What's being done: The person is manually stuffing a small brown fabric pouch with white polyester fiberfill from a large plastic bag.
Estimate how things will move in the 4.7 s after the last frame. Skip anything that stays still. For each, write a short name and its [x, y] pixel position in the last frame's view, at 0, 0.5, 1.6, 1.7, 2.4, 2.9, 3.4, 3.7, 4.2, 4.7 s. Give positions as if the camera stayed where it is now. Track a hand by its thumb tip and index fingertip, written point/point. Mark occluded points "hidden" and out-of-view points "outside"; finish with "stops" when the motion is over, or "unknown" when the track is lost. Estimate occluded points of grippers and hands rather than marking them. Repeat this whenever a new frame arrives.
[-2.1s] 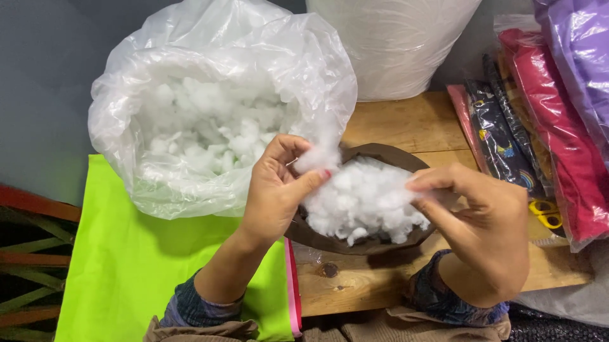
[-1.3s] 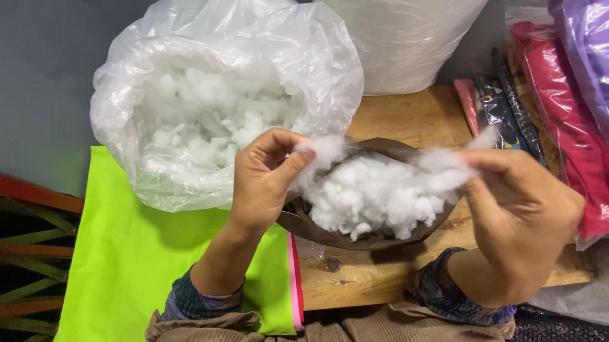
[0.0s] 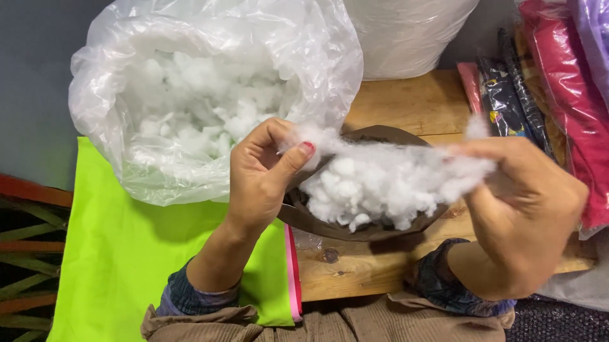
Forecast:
small tuft of white fiberfill: [381, 157] [361, 173] [360, 158] [358, 159] [321, 181] [375, 170] [368, 157] hidden hidden hidden
left hand: [309, 145]/[297, 156] [349, 170]/[366, 151] [357, 169]/[358, 136] [362, 178]/[359, 136] [345, 155]/[350, 149] [372, 191]/[369, 174] [364, 163]/[364, 139] [364, 153]/[362, 128] [280, 145]/[267, 109] [241, 150]/[231, 119]
right hand: [455, 156]/[455, 150] [384, 177]/[381, 159] [388, 151]/[374, 143] [387, 154]/[370, 145] [497, 265]/[497, 229] [391, 186]/[381, 161] [372, 162]/[374, 138] [369, 148]/[370, 131] [307, 161]/[307, 119] [260, 134]/[254, 125]

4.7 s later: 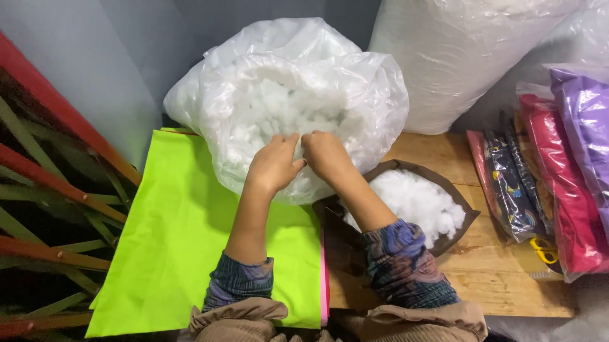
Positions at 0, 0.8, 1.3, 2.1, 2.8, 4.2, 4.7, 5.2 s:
large handful of white fiberfill: [299, 144] [385, 128] [380, 151] [414, 166] [414, 174] [427, 169] [399, 174] [422, 175]
left hand: [302, 162]/[296, 136] [375, 137]/[375, 125] [371, 144]/[374, 144] [391, 153]/[396, 147] [378, 149]/[376, 166] [381, 145]/[373, 149] [410, 185]/[398, 168] [400, 169]/[402, 170]
right hand: [309, 155]/[305, 146] [372, 159]/[371, 157] [430, 178]/[430, 166] [470, 182]/[467, 180] [474, 198]/[473, 189] [504, 191]/[503, 185] [429, 181]/[424, 180] [479, 174]/[486, 170]

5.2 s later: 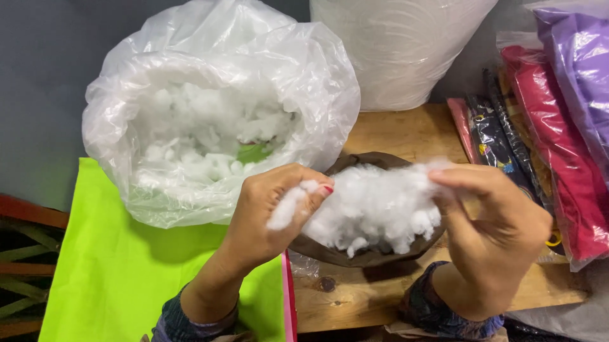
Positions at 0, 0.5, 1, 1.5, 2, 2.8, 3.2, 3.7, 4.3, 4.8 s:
large handful of white fiberfill: [357, 192] [341, 224] [369, 226] [349, 231] [340, 190] [347, 202] [334, 196] [328, 197] [337, 191] [328, 199]
left hand: [325, 190]/[330, 190] [339, 219]/[338, 194] [341, 205]/[341, 191] [352, 223]/[343, 206] [357, 217]/[344, 155] [341, 193]/[346, 173] [325, 188]/[334, 157] [337, 184]/[341, 163] [324, 185]/[325, 163] [328, 193]/[329, 173]
right hand: [432, 182]/[440, 177] [372, 220]/[368, 177] [409, 224]/[395, 215] [371, 227]/[359, 217] [367, 186]/[368, 166] [393, 200]/[392, 192] [358, 217]/[360, 209] [360, 212]/[358, 189] [479, 196]/[484, 198] [368, 207]/[360, 173]

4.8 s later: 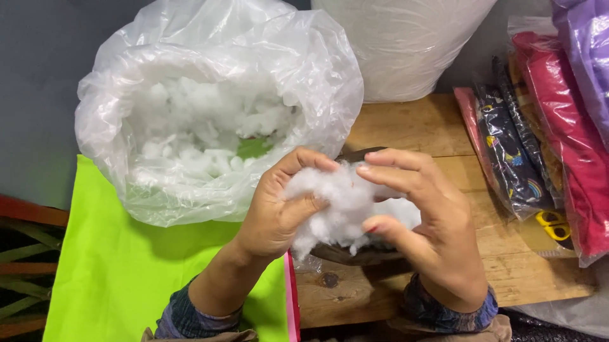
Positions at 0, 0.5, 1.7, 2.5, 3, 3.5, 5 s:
large handful of white fiberfill: [331, 201] [335, 189] [369, 191] [344, 194] [366, 185] [348, 197] [342, 198]
left hand: [331, 194]/[333, 173] [299, 161]/[295, 158] [342, 199]/[340, 157] [349, 214]/[348, 151] [343, 200]/[337, 144] [348, 220]/[348, 149] [312, 196]/[316, 139]
right hand: [374, 210]/[365, 174] [486, 186]/[508, 177] [450, 177]/[469, 169] [367, 201]/[361, 186] [424, 177]/[422, 161] [366, 198]/[356, 184] [406, 181]/[396, 157]

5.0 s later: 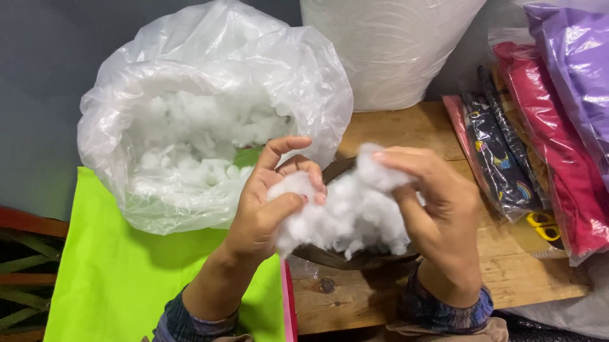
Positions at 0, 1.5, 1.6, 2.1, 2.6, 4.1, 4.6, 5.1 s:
large handful of white fiberfill: [333, 199] [339, 194] [337, 195] [367, 195] [330, 208] [334, 212] [380, 199] [396, 187]
left hand: [305, 199]/[307, 145] [330, 200]/[335, 186] [338, 203]/[337, 185] [309, 177]/[309, 156] [326, 212]/[327, 156] [309, 197]/[303, 171] [327, 190]/[320, 179] [301, 170]/[290, 159]
right hand: [393, 182]/[382, 160] [355, 220]/[345, 166] [340, 205]/[344, 174] [440, 210]/[436, 194] [360, 220]/[343, 203] [372, 215]/[359, 214] [439, 200]/[440, 182] [474, 188]/[472, 174]

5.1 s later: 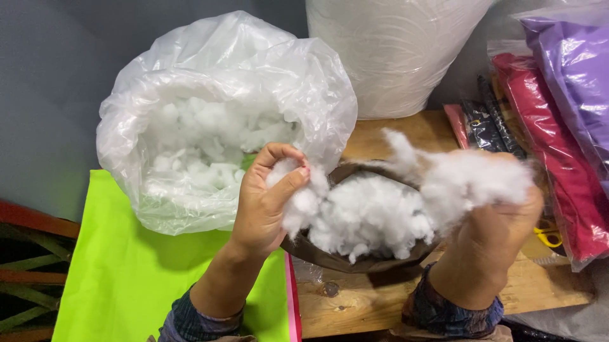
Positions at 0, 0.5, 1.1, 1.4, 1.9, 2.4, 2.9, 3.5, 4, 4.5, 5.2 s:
large handful of white fiberfill: [400, 188] [331, 210] [376, 212] [339, 212] [396, 186] [366, 198] [382, 204] [375, 200] [362, 205] [386, 198] [353, 198]
left hand: [309, 172]/[299, 161] [318, 194]/[315, 161] [307, 172]/[299, 153] [324, 177]/[326, 162] [334, 193]/[325, 171] [336, 194]/[331, 166] [328, 184]/[320, 169] [339, 197]/[335, 194] [326, 188]/[321, 158] [329, 187]/[324, 165] [325, 186]/[338, 176]
right hand: [473, 188]/[472, 176] [360, 224]/[334, 174] [420, 226]/[402, 207] [355, 216]/[340, 202] [420, 197]/[420, 178] [392, 217]/[377, 198] [445, 233]/[410, 203] [390, 205]/[384, 193] [401, 227]/[376, 213] [410, 213]/[399, 197] [371, 212]/[357, 196]

